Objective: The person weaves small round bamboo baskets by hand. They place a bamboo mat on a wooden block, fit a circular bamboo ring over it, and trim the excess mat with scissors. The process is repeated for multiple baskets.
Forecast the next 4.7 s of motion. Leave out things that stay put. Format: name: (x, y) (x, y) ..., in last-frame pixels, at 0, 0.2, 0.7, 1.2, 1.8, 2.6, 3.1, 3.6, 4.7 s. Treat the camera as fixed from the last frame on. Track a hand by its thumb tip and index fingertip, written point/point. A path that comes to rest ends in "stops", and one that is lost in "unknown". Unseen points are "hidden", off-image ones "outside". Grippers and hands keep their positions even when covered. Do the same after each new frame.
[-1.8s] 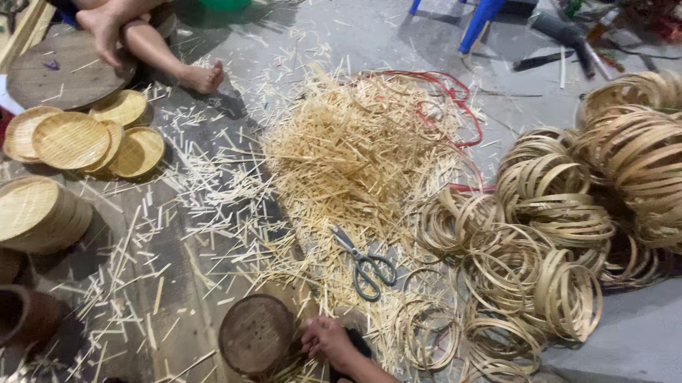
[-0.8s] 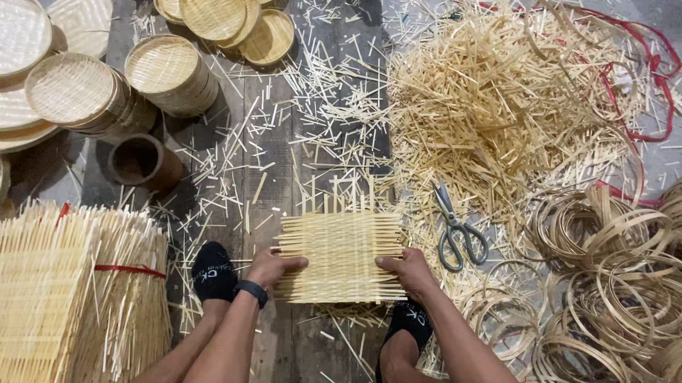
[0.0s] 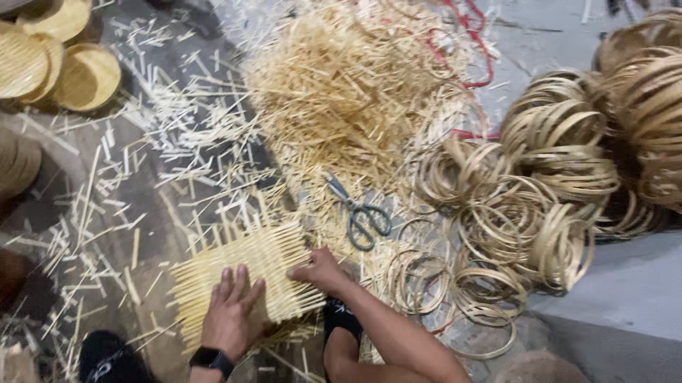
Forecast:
woven bamboo mat: (247, 282) (242, 279) (248, 263) (255, 273) stops
bamboo ring: hidden hidden (433, 238) (319, 244) (287, 302) (277, 336) (272, 308) (268, 283) (279, 298)
left hand: (260, 323)/(263, 277) (255, 317)/(258, 276) (260, 296)/(260, 268) (272, 244)/(287, 221) (244, 258)/(266, 246) (231, 251)/(256, 296) (224, 266)/(258, 318) (182, 249)/(201, 263) (217, 242)/(209, 276)
right hand: (293, 270)/(298, 265) (352, 239)/(360, 234) (412, 224)/(413, 229) (377, 226)/(371, 214) (276, 299)/(280, 261) (261, 322)/(258, 312) (253, 330)/(261, 312) (327, 205)/(311, 230) (297, 223)/(330, 244)

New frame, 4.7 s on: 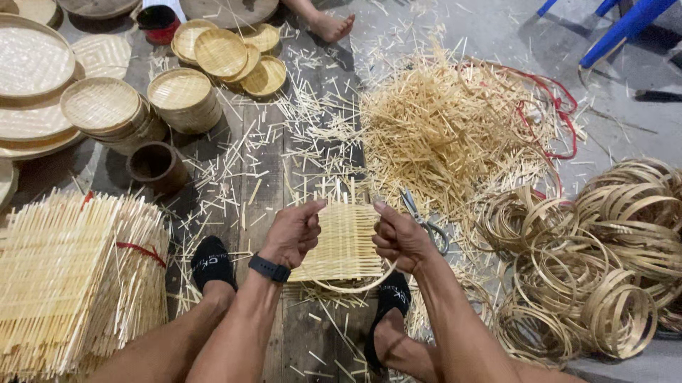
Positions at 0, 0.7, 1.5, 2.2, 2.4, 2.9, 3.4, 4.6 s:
woven bamboo mat: (341, 242) (341, 242) (341, 242) (341, 242) (341, 242) (341, 242) (353, 227) (343, 238)
bamboo ring: (347, 255) (337, 229) (322, 246) (319, 250) (322, 254) (321, 260) (338, 250) (333, 252)
left hand: (318, 201)/(307, 221) (290, 190)/(291, 209) (292, 244)/(287, 239) (289, 248)/(283, 246) (290, 252)/(284, 249) (290, 255)/(284, 254) (330, 222)/(335, 215) (328, 227)/(325, 235)
right hand: (379, 204)/(397, 229) (384, 204)/(375, 220) (352, 240)/(356, 237) (349, 242)/(352, 240) (351, 246)/(354, 245) (353, 250)/(358, 245) (322, 268)/(324, 244) (344, 211)/(349, 216)

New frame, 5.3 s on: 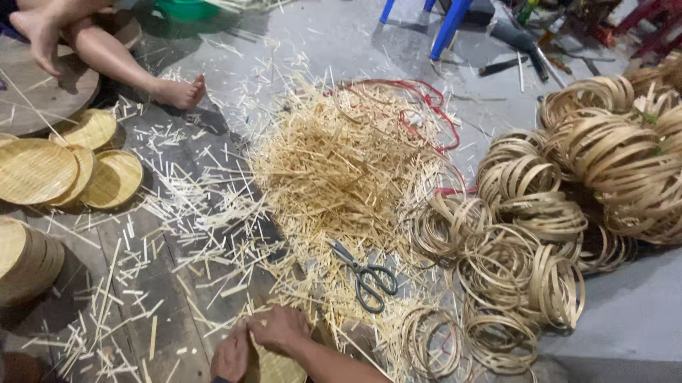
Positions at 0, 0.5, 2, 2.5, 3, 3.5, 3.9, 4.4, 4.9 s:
round wooden block: hidden hidden (262, 354) (279, 348) (279, 346) (277, 343) (282, 341) (284, 348) (281, 360)
woven bamboo mat: (272, 356) (261, 354) (267, 344) (281, 340) (279, 343) (277, 340) (279, 339) (282, 344) (278, 354)
metal scissors: (363, 274) (363, 274) (367, 311) (329, 327) (321, 316) (318, 307) (315, 308) (315, 310) (317, 315)
left hand: (243, 330)/(244, 327) (252, 326)/(238, 329) (280, 371)/(248, 325) (298, 361)/(258, 326) (297, 356)/(270, 320) (288, 372)/(274, 324) (287, 368)/(260, 322) (268, 376)/(270, 325) (280, 372)/(272, 321)
right hand: (247, 322)/(254, 321) (302, 289)/(302, 282) (358, 330)/(374, 322) (338, 343)/(349, 326) (335, 330)/(349, 310) (334, 314)/(341, 299) stops

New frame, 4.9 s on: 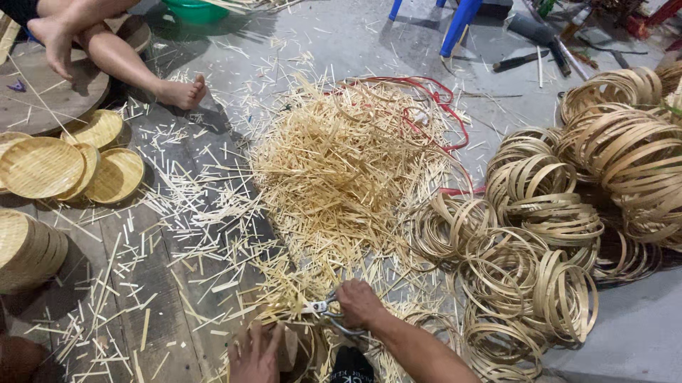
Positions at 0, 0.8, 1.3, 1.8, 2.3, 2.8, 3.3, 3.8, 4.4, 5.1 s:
round wooden block: (282, 349) (286, 367) (274, 360) (271, 359) (269, 363) (269, 369) (268, 365) (273, 371) (274, 369) (277, 378)
woven bamboo mat: (280, 343) (283, 362) (272, 358) (269, 357) (268, 363) (269, 368) hidden hidden hidden hidden
bamboo ring: hidden hidden hidden hidden hidden (269, 370) (269, 370) (273, 373) (275, 374) (287, 382)
metal scissors: (322, 309) (312, 322) (304, 324) (316, 324) (317, 324) (320, 322) (321, 315) (318, 328) (356, 280) (353, 284)
left hand: (281, 361)/(276, 311) (271, 382)/(296, 342) (286, 376)/(253, 340) outside/(266, 333) outside/(272, 338) outside/(279, 342) (294, 382)/(256, 336) outside/(281, 342) (293, 379)/(254, 338) (281, 342)/(278, 337)
right hand: (336, 313)/(345, 299) (335, 321)/(342, 307) (326, 328)/(336, 312) (333, 326)/(341, 311) (337, 323)/(336, 313) (337, 326)/(344, 316) (332, 328)/(344, 313) (340, 330)/(343, 317) (349, 304)/(366, 293) (303, 359)/(307, 356)

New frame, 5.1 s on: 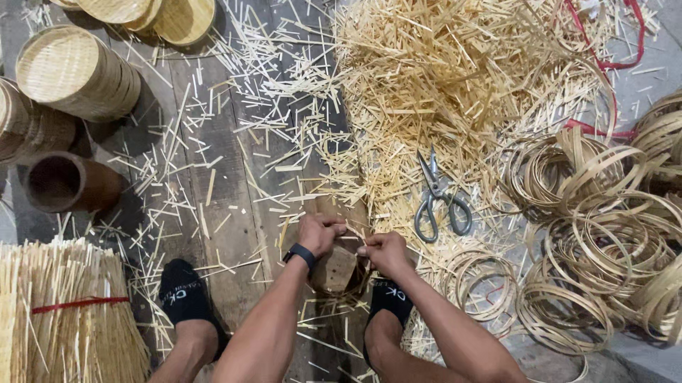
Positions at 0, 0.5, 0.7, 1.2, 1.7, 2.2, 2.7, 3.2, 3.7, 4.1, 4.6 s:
round wooden block: (339, 266) (339, 266) (339, 266) (330, 248) (328, 251) (336, 239) (367, 245) (351, 243) (320, 241) (324, 241) (319, 238)
woven bamboo mat: hidden hidden hidden hidden hidden (323, 226) (305, 258) outside stops
bamboo ring: (339, 260) (334, 259) (333, 258) (331, 249) (324, 251) (325, 231) (305, 258) outside stops
left hand: (343, 228)/(340, 222) (301, 250)/(299, 251) (305, 256)/(300, 254) (316, 269)/(321, 264) (308, 262)/(309, 259) (306, 231)/(307, 218) (279, 235)/(274, 237) (301, 210)/(306, 223) (222, 226)/(207, 210) (34, 347)/outside outside
right hand: (360, 249)/(364, 247) (363, 261)/(371, 266) (362, 255)/(370, 262) (357, 265)/(359, 265) (359, 253)/(362, 255) (325, 261)/(355, 229) (382, 249)/(383, 226) (374, 246)/(372, 225) (345, 237)/(351, 237) (356, 233)/(354, 243) (371, 218)/(360, 223)

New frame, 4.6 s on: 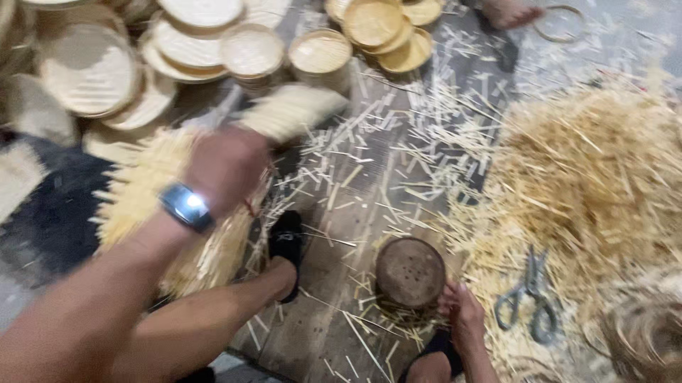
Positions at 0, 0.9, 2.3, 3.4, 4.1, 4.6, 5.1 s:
woven bamboo mat: (286, 115) (409, 272) (455, 288) stops
bamboo ring: hidden hidden (570, 326) (495, 282) (475, 296) (452, 271) (430, 267)
left hand: (255, 162)/(258, 164) (374, 260)/(371, 254) (535, 297)/(539, 307) (438, 214)/(461, 234) (449, 223)/(439, 243) (424, 214)/(425, 229) (400, 250)/(398, 245)
right hand: (468, 287)/(451, 285) (442, 290)/(444, 285) (605, 337)/(612, 322) (581, 291)/(555, 277) (559, 284)/(526, 305) (517, 282)/(506, 277) (465, 278)/(472, 276)

